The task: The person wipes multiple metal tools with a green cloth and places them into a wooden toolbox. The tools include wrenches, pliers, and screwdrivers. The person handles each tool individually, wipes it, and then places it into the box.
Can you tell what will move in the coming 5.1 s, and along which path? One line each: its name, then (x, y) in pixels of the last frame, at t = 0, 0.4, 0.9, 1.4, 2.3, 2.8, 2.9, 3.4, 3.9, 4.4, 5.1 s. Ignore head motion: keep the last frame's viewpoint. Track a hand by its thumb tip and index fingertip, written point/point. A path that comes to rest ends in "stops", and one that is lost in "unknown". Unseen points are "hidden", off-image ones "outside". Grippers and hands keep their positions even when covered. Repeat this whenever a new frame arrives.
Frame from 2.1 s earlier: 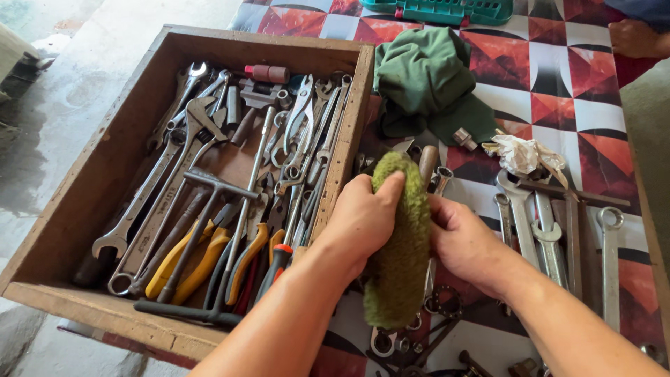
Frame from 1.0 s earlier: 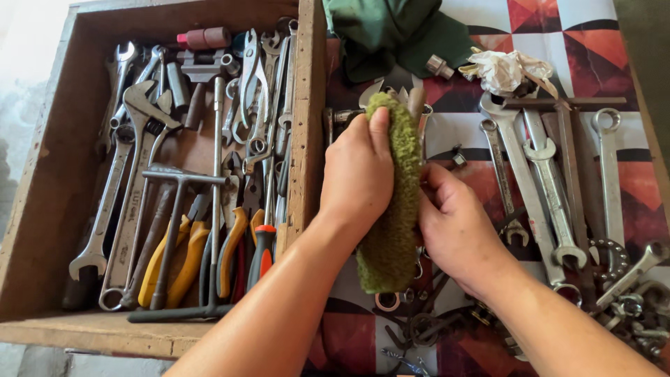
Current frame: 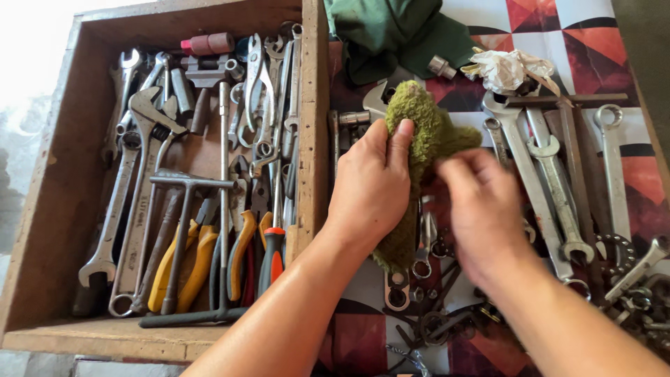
olive green fuzzy cloth: (419, 162) (420, 177) (424, 178) (421, 193) (410, 222) (411, 206) (418, 210) (406, 221) (384, 263) stops
small combination wrench: hidden hidden hidden hidden (451, 152) (450, 153) (449, 152) (411, 117) (264, 149) (278, 97) (289, 91)
left hand: (407, 124)/(396, 147) (419, 149)/(408, 153) (446, 185)/(408, 175) (437, 186)/(402, 186) (414, 173)/(414, 178) (409, 164)/(388, 173) (401, 168)/(388, 173) (390, 162)/(383, 151) (267, 154)/(261, 151) (286, 111)/(284, 107) (303, 123)/(307, 115)
right hand: (444, 160)/(435, 158) (447, 140)/(435, 132) (464, 132)/(443, 139) (462, 129)/(443, 138) (477, 127)/(463, 133) (464, 137)/(444, 140) (466, 138)/(442, 138) (411, 99)/(396, 100) (276, 144)/(271, 135) (293, 152)/(299, 144) (329, 159)/(338, 150)

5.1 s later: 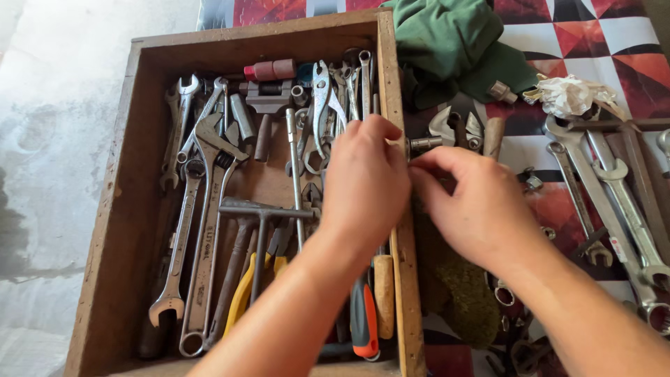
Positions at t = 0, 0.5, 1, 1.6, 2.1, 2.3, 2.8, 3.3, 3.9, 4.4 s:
olive green fuzzy cloth: (466, 283) (462, 196) (492, 233) (482, 211) (469, 196) (469, 196) (468, 190) (466, 192) (466, 196) (482, 161)
thin file with wooden handle: (491, 152) (491, 152) (491, 152) (491, 152) (491, 152) (491, 152) (499, 149) (552, 194) (520, 163) (457, 129)
left hand: (392, 142)/(393, 133) (493, 252)/(481, 180) (468, 230)/(469, 207) (483, 222)/(463, 203) (462, 197)/(431, 170) (468, 184)/(433, 171) (465, 173)/(428, 164) (458, 162)/(427, 161) (452, 152)/(427, 160) (494, 158)/(453, 157)
right hand: (416, 177)/(418, 167) (501, 189)/(502, 174) (514, 215)/(515, 195) (488, 227)/(502, 191) (491, 205)/(500, 167) (505, 170)/(474, 144) (498, 155)/(487, 135) (575, 196)/(560, 181) (550, 186)/(526, 188) (485, 218)/(473, 197)

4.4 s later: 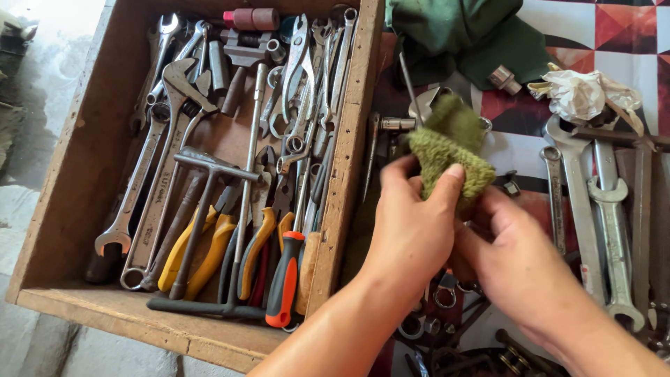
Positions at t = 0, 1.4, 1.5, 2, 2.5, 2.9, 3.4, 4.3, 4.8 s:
olive green fuzzy cloth: (450, 162) (457, 155) (473, 155) (462, 159) (465, 180) (452, 207) (437, 183) (407, 228) (411, 229)
thin file with wooden handle: (419, 120) (492, 106) (504, 111) (494, 132) (491, 146) (484, 162) (442, 157) (331, 177) (328, 189)
left hand: (454, 162)/(419, 153) (478, 168)/(458, 185) (489, 176)/(464, 187) (461, 176)/(440, 204) (460, 192)/(427, 200) (393, 178)/(381, 158) (438, 196)/(421, 189) (329, 179)/(314, 173) (326, 230)/(318, 215)
right hand: (444, 226)/(440, 201) (480, 165)/(459, 151) (491, 152)/(461, 152) (484, 159)/(460, 154) (485, 152)/(466, 156) (500, 149)/(486, 159) (455, 138)/(421, 142) (418, 195)/(448, 156) (424, 202)/(450, 168)

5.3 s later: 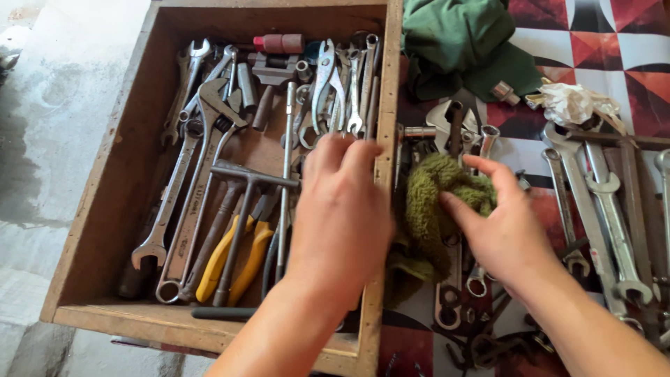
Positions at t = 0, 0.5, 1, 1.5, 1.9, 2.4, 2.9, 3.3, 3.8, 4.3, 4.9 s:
olive green fuzzy cloth: (434, 215) (453, 183) (452, 174) (450, 174) (459, 169) (461, 192) (453, 187) (460, 215) (468, 184) (456, 186) (444, 184)
long dark offset ring wrench: (455, 141) (455, 141) (455, 141) (448, 135) (455, 133) (484, 160) (493, 179) (506, 141) (468, 138) (456, 150) hidden
left hand: (369, 183)/(376, 148) (441, 208)/(443, 151) (430, 212)/(446, 156) (441, 210)/(436, 186) (445, 194)/(431, 164) (453, 137)/(445, 176) (429, 135)/(399, 121) (460, 163)/(439, 150) (454, 137)/(450, 151) (416, 103)/(429, 107) (405, 90)/(425, 108)
right hand: (448, 198)/(464, 165) (477, 220)/(485, 192) (456, 213)/(472, 204) (444, 194)/(450, 179) (457, 188)/(452, 180) (476, 162)/(455, 168) (483, 163)/(473, 172) (497, 155)/(483, 163) (481, 171)/(459, 172) (475, 188)/(462, 163) (475, 194)/(477, 192)

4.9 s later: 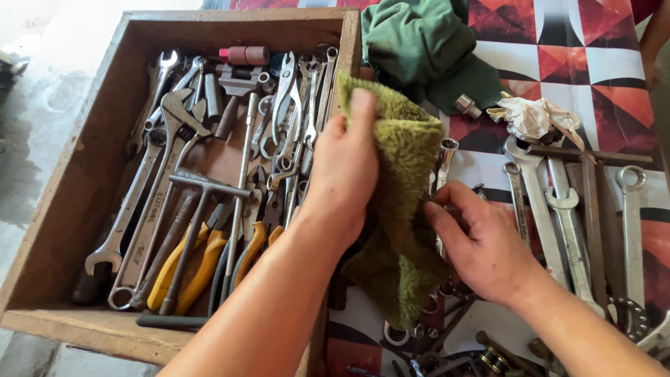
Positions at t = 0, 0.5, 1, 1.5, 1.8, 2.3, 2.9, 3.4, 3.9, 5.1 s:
olive green fuzzy cloth: (400, 199) (405, 200) (412, 204) (417, 204) (403, 200) (423, 193) (443, 190) (427, 219) (409, 201) (425, 204)
long dark offset ring wrench: hidden hidden (372, 81) (390, 116) (400, 137) (417, 171) (424, 195) (486, 177) (464, 173) (490, 170)
left hand: (359, 102)/(384, 120) (392, 108)/(389, 103) (387, 102)/(383, 102) (413, 142)/(412, 148) (370, 126)/(384, 124) (421, 162)/(425, 167) (439, 175)/(435, 184) (441, 176)/(436, 204) (398, 142)/(400, 163) (401, 202)/(376, 192)
right hand: (432, 210)/(436, 208) (439, 212)/(432, 227) (425, 212)/(409, 210) (428, 198)/(417, 207) (424, 206)/(407, 206) (433, 207)/(416, 207) (450, 180)/(439, 158) (479, 158)/(450, 162) (484, 160)/(468, 164) (507, 161)/(488, 153)

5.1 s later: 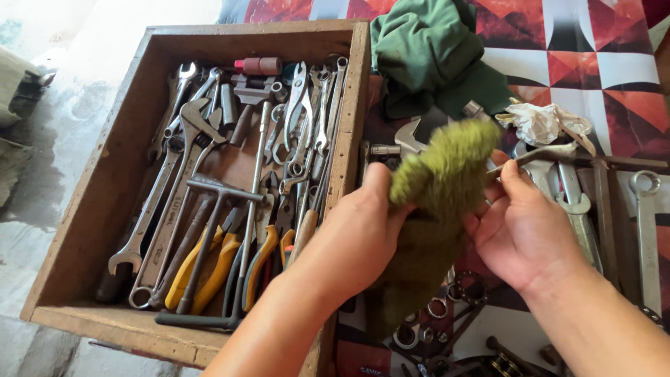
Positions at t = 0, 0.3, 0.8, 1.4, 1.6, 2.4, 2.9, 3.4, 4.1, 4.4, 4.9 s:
olive green fuzzy cloth: (429, 209) (406, 213) (415, 257) (377, 228) stops
long dark offset ring wrench: (492, 176) (490, 185) (455, 159) (307, 180) (243, 201) (254, 238) (185, 203) (160, 205) (138, 186) (123, 208) (123, 208)
left hand: (406, 207)/(382, 198) (382, 177)/(361, 145) (439, 196)/(422, 189) (302, 247)/(299, 222) (259, 249)/(244, 231) (258, 272)/(252, 254) (187, 232)/(179, 220) (150, 232)/(150, 227) (156, 230)/(159, 217) (199, 213)/(209, 205) (335, 229)/(342, 210)
right hand: (512, 166)/(493, 158) (512, 165)/(499, 146) (458, 167)/(450, 134) (318, 191)/(308, 182) (293, 212)/(293, 200) (270, 254)/(280, 241) (200, 257)/(201, 224) (190, 255)/(189, 230) (181, 257)/(177, 229) (217, 233)/(217, 220) (358, 236)/(355, 215)

